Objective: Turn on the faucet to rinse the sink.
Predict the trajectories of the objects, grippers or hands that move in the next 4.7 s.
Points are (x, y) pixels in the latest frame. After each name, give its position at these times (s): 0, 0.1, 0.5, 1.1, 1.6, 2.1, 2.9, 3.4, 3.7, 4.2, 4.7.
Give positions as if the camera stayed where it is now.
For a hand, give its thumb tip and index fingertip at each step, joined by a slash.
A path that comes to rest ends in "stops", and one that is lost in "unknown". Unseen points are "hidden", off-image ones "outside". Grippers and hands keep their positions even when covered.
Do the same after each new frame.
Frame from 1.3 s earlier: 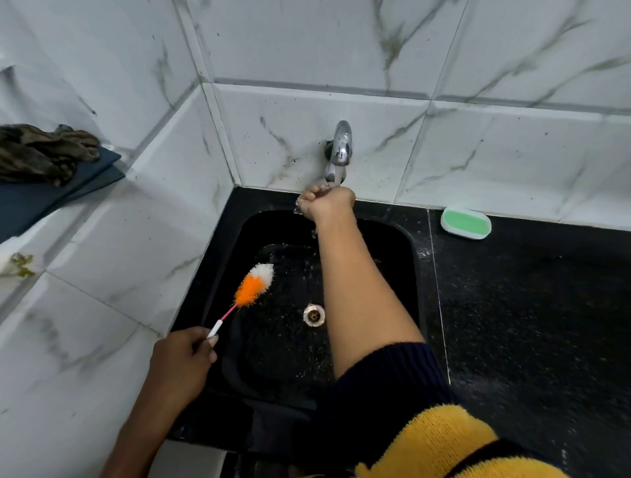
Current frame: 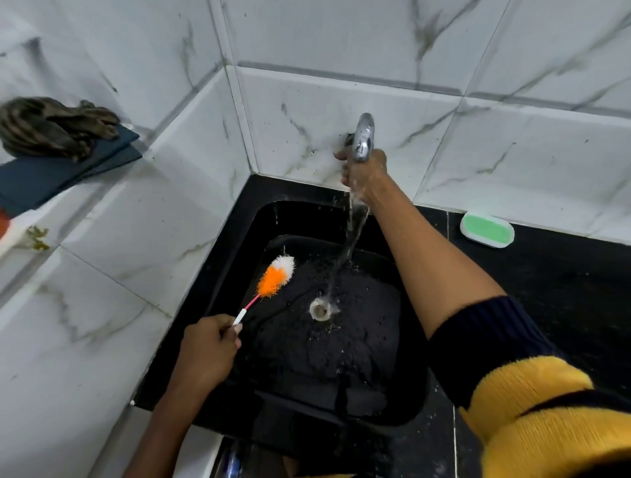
orange and white bottle brush: (252, 302) (251, 298) (256, 292) (260, 292) (259, 301) (259, 309) (258, 314) (265, 316) (268, 314) (335, 329) (475, 341)
left hand: (237, 325)/(244, 338) (236, 322)/(244, 335) (241, 315)/(249, 328) (247, 313)/(253, 323) (246, 322)/(253, 333) (246, 331)/(252, 340) (243, 337)/(247, 349) (249, 338)/(253, 351) (253, 336)/(256, 351) (318, 355)/(326, 363) (407, 383)/(410, 362)
right hand: (346, 160)/(342, 161) (356, 160)/(363, 167) (342, 164)/(350, 176) (360, 166)/(343, 180) (350, 249)/(350, 253) (355, 261)/(342, 259) (353, 295)/(345, 292) (356, 285)/(343, 275) (336, 316)/(331, 312) (336, 327)/(332, 336) (470, 336)/(464, 339)

